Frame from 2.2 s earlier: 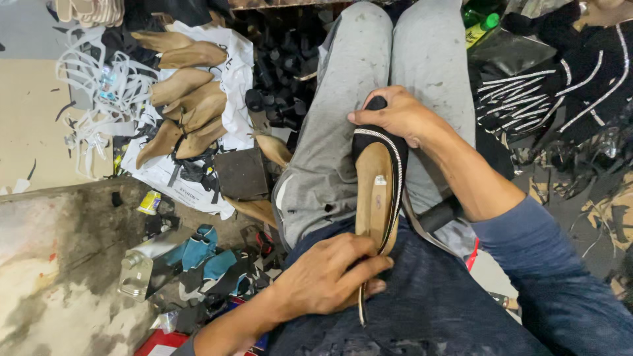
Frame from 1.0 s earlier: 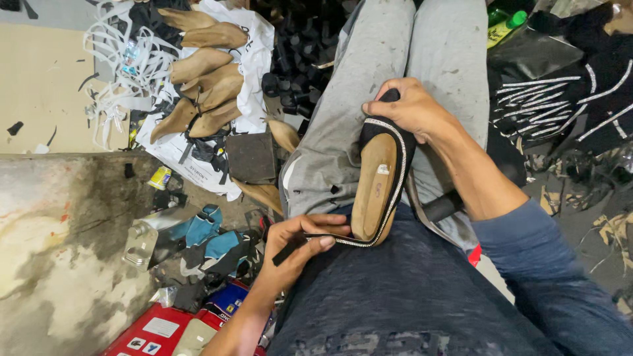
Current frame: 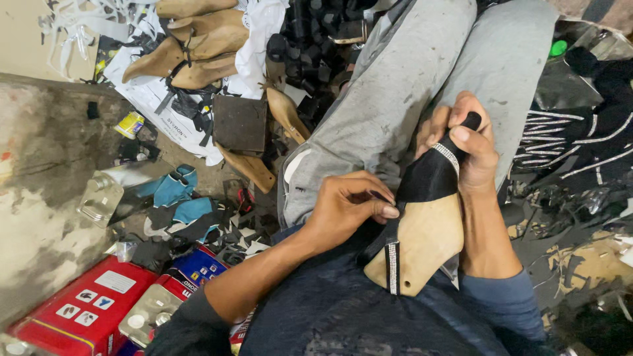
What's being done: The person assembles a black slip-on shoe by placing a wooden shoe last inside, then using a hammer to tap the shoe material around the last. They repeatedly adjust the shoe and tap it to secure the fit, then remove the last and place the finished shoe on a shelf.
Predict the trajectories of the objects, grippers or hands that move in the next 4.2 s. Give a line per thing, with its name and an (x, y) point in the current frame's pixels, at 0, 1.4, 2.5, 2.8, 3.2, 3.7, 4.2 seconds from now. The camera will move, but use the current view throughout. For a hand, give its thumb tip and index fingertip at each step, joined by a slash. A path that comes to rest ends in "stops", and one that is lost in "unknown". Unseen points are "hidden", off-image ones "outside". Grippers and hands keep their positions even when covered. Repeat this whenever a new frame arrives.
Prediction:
black slip-on shoe with rhinestone strap: (431, 180) (451, 208) (491, 36) (472, 37) (487, 35) (476, 31) (484, 32)
wooden shoe last: (420, 237) (438, 260) (439, 99) (439, 60) (449, 60) (454, 58) (459, 56)
hammer with black handle: (508, 214) (508, 214) (508, 214) (433, 236) outside (536, 57) (580, 120)
left hand: (391, 207)/(391, 203) (420, 236)/(426, 191) (454, 63)/(487, 7) (440, 54)/(470, 1) (452, 54)/(477, 13) (460, 52)/(475, 9) (443, 57)/outside
right hand: (459, 131)/(456, 128) (527, 158)/(504, 152) (505, 59)/(575, 1) (456, 251)/(443, 220) (613, 178)/outside (486, 86)/(500, 66) (501, 105)/(504, 97)

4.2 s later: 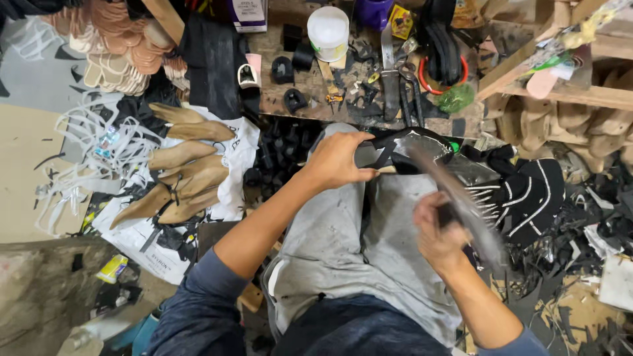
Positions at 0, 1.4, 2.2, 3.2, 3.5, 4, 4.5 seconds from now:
black slip-on shoe with rhinestone strap: (396, 153) (408, 146) (376, 176) (341, 152) (335, 153) (347, 156) (309, 116)
wooden shoe last: (386, 169) (387, 162) (405, 219) (416, 196) (412, 194) (417, 200) (394, 274)
hammer with black handle: (457, 206) (420, 304) (460, 316) stops
left hand: (375, 172)/(371, 134) (387, 174)/(417, 121) (399, 207)/(391, 137) (291, 164)/(337, 122) (285, 170)/(323, 127) (300, 174)/(337, 131) (240, 85)/(337, 60)
right hand: (418, 200)/(421, 193) (430, 276)/(434, 273) (400, 232)/(387, 216) (384, 237)/(418, 189) (379, 234)/(413, 180) (381, 234)/(428, 159) (388, 231)/(391, 198)

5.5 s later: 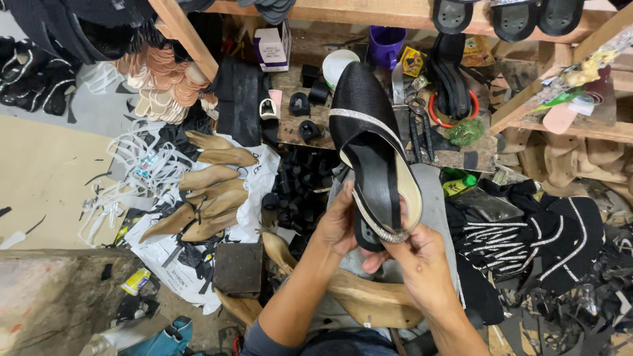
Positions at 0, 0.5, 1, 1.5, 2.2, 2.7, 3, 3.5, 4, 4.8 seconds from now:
black slip-on shoe with rhinestone strap: (370, 148) (363, 151) (379, 152) (367, 129) outside outside outside stops
left hand: (346, 185)/(384, 183) (349, 185)/(374, 179) (356, 185)/(366, 181) (344, 163)/(375, 156) (358, 193)/(370, 185) (406, 25)/(379, 5) (391, 24)/outside (427, 48)/(426, 55) (472, 50)/(477, 58) (499, 55)/(499, 58)
right hand: (381, 234)/(373, 232) (387, 240)/(408, 209) (380, 258)/(390, 236) (383, 213)/(372, 203) (397, 80)/(396, 63) (399, 203)/(393, 197) (403, 208)/(397, 203) (389, 207)/(384, 202) (397, 213)/(391, 207) (396, 212)/(389, 208)

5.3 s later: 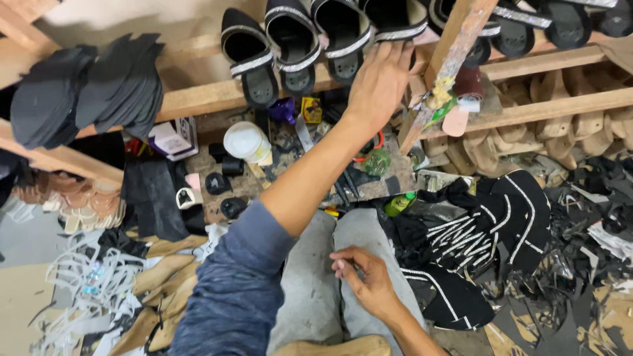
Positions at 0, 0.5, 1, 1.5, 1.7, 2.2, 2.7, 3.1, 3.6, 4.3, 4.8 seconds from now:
wooden shoe last: (336, 348) outside (338, 276) (285, 349) (287, 318) (286, 265) (318, 252) (327, 252) (317, 256) stops
left hand: (396, 79)/(405, 43) (298, 236)/(297, 219) (263, 338)/(267, 333) (271, 327)/(272, 323) (268, 325)/(269, 326) (249, 271)/(262, 258) (271, 252)/(260, 242) (280, 255)/(267, 241) (281, 260)/(264, 247) (272, 259)/(262, 248) (265, 259)/(262, 247)
right hand: (341, 262)/(334, 258) outside/(316, 346) (356, 249)/(350, 235) outside/(298, 299) outside/(317, 275) (332, 275)/(321, 239) (349, 271)/(369, 234) (358, 272)/(386, 234) (353, 264)/(379, 224) (353, 259)/(369, 225) (355, 263)/(374, 231)

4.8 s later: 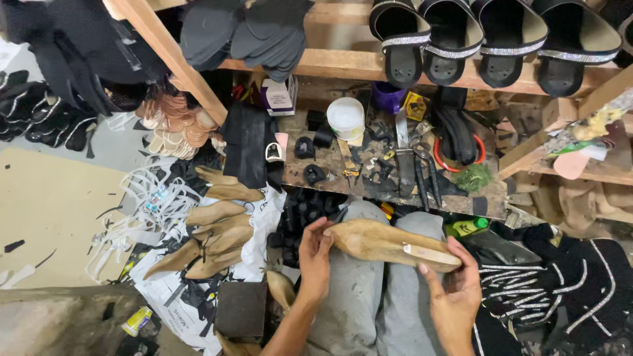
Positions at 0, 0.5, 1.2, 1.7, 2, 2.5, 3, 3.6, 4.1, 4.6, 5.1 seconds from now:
wooden shoe last: (390, 244) (398, 242) (406, 245) (394, 242) (381, 240) (389, 240) (389, 240) (439, 255) stops
stack of black soles: (456, 133) (456, 133) (456, 133) (457, 129) (459, 129) (458, 120) (473, 127) (374, 209) (371, 213) (430, 219) (387, 200)
left hand: (327, 232)/(326, 221) (337, 186)/(339, 172) (369, 260)/(352, 229) (360, 256)/(349, 228) (348, 257)/(339, 229) (354, 256)/(345, 228) (352, 253)/(343, 228) (371, 246)/(377, 224) (378, 254)/(376, 227) (396, 266)/(391, 229) (364, 240)/(369, 219)
right hand: (421, 267)/(450, 243) (427, 267)/(466, 243) (471, 279)/(484, 248) (456, 139)/(481, 113) (473, 121)/(480, 111) (449, 133)/(466, 106) (471, 129)/(477, 114) (383, 264)/(387, 229) (393, 256)/(428, 213) (412, 247)/(449, 209) (419, 262)/(450, 222)

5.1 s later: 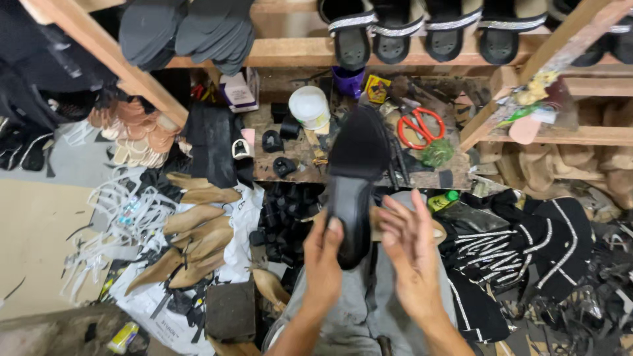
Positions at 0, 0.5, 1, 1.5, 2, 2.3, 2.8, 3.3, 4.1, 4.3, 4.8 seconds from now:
wooden shoe last: (381, 225) (375, 228) (366, 228) (372, 198) (274, 281) (280, 282) (281, 276) stops
stack of black soles: (354, 183) (329, 151) (336, 144) (334, 144) (334, 144) (334, 144) (334, 144) (334, 144) (345, 132) (346, 132) (332, 145)
wooden shoe last: (270, 288) (270, 288) (270, 288) (270, 288) (270, 288) (270, 288) (278, 295) (274, 212) (394, 214) (395, 212) (379, 238)
left hand: (336, 225)/(340, 204) (311, 168)/(312, 159) (319, 162)/(314, 147) (370, 258)/(336, 217) (288, 271)/(270, 280) (299, 284)/(278, 288) (287, 297)/(283, 305) (260, 276)/(270, 259) (336, 158)/(323, 126) (339, 146)/(327, 125) (312, 216)/(345, 202)
right hand: (389, 239)/(415, 197) (400, 252)/(404, 224) (395, 261)/(390, 228) (383, 246)/(405, 211) (362, 253)/(361, 224) (367, 245)/(364, 230) (358, 243)/(352, 237) (284, 285)/(296, 210) (406, 255)/(413, 213) (405, 252)/(415, 211) (388, 281)/(399, 242)

